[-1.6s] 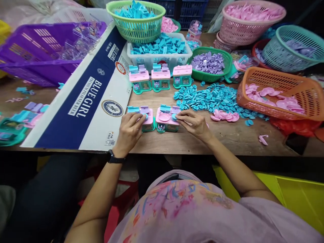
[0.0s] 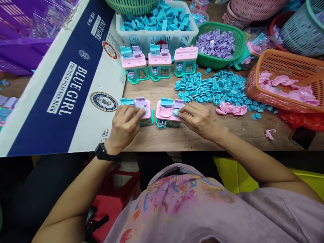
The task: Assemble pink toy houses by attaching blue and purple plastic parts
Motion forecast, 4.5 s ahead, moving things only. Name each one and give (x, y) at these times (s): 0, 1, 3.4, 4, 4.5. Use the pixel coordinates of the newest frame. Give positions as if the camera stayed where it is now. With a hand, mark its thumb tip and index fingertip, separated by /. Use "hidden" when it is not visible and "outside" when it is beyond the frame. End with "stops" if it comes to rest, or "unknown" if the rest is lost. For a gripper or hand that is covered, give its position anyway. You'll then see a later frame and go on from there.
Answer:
pink and teal toy house: (135, 66) (135, 66) (135, 66) (132, 83) (140, 117)
pink and teal toy house: (160, 63) (160, 63) (160, 63) (157, 79) (164, 107)
left hand: (141, 116)/(149, 112) (129, 116)/(131, 104) (78, 113)/(35, 94) (133, 91)/(120, 65) (169, 130)/(168, 116)
right hand: (180, 116)/(180, 119) (187, 108)/(184, 104) outside/(53, 9) (163, 88)/(155, 65) (202, 122)/(196, 116)

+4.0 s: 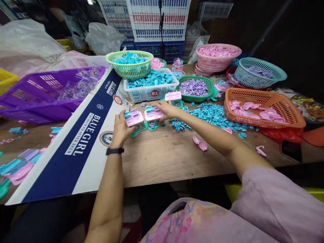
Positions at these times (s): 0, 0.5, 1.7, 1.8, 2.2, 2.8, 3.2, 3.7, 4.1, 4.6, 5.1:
pink and teal toy house: (135, 122) (143, 150) (137, 150) stops
pink and teal toy house: (154, 116) (160, 137) stops
small pink plastic dish piece: hidden hidden (190, 149) (190, 149) (170, 162) (130, 153) (133, 152) (133, 152) (129, 154) stops
small pink plastic dish piece: hidden hidden (196, 139) (194, 139) (192, 134) (158, 138) (159, 137) (160, 137) (153, 135) stops
left hand: (136, 128)/(126, 111) (168, 159)/(165, 147) (187, 155)/(191, 153) (187, 154)/(191, 154) (168, 170)/(172, 167) (128, 162)/(134, 153) (126, 162)/(135, 162) (127, 163)/(135, 159) (169, 154)/(174, 147) (178, 137)/(181, 136) (170, 151)/(173, 147)
right hand: (160, 122)/(152, 107) (196, 147)/(189, 143) (196, 143)/(194, 142) (196, 143)/(194, 142) (192, 138)/(189, 138) (158, 144)/(154, 144) (160, 143)/(154, 145) (159, 147)/(154, 143) (187, 128)/(183, 128) (180, 130)/(178, 129) (174, 147)/(173, 144)

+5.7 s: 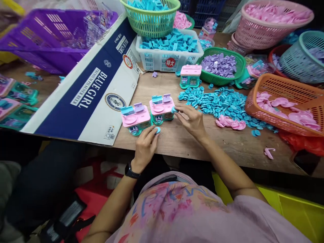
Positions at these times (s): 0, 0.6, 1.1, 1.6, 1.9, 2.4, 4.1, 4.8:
pink and teal toy house: (136, 118) (136, 118) (136, 118) (136, 118) (136, 118) (137, 118) (123, 125) (130, 120)
pink and teal toy house: (162, 109) (162, 109) (162, 109) (162, 109) (162, 109) (162, 109) (161, 116) (159, 117)
small blue plastic disc: (157, 130) (143, 113) (143, 112) (142, 113) (143, 115) (140, 115) (130, 120) (136, 116)
small blue plastic disc: (174, 110) (168, 102) (167, 102) (167, 104) (167, 105) (168, 104) (170, 113) (166, 114)
left hand: (158, 135)/(160, 130) (142, 118)/(143, 115) (140, 119)/(144, 115) (135, 120)/(143, 115) (136, 125)/(145, 117) (138, 121)/(139, 114) (123, 146)/(103, 134) (136, 126)/(112, 108)
right hand: (176, 114)/(173, 110) (169, 106)/(166, 102) (169, 107)/(166, 107) (169, 107)/(166, 109) (167, 107)/(166, 110) (166, 98)/(165, 92) (161, 124)/(166, 101) (164, 122)/(169, 98)

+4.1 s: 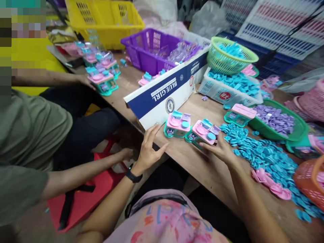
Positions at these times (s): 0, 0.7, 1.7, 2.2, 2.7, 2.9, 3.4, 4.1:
pink and teal toy house: (178, 126) (178, 124) (149, 115) (104, 86) (128, 94) (125, 92) hidden hidden
pink and teal toy house: (204, 134) (202, 134) (218, 97) (131, 47) (132, 58) (133, 63) hidden hidden
small pink plastic dish piece: (175, 122) (173, 121) (137, 122) (98, 88) (124, 93) (120, 89) hidden hidden
small pink plastic dish piece: (201, 130) (200, 129) (218, 89) hidden hidden hidden hidden hidden
small blue plastic disc: (185, 125) (184, 123) (162, 117) (109, 79) (134, 94) (131, 90) hidden hidden
small blue plastic disc: (211, 136) (208, 135) (229, 97) hidden hidden hidden hidden hidden
left hand: (166, 142)/(161, 125) (179, 131)/(170, 108) (154, 127)/(120, 93) (114, 91)/(83, 77) (133, 102)/(119, 83) (124, 99)/(108, 74) (229, 174)/(233, 164) outside
right hand: (201, 141)/(211, 124) (207, 142)/(217, 123) (213, 106)/(232, 84) (134, 58)/(137, 35) unknown

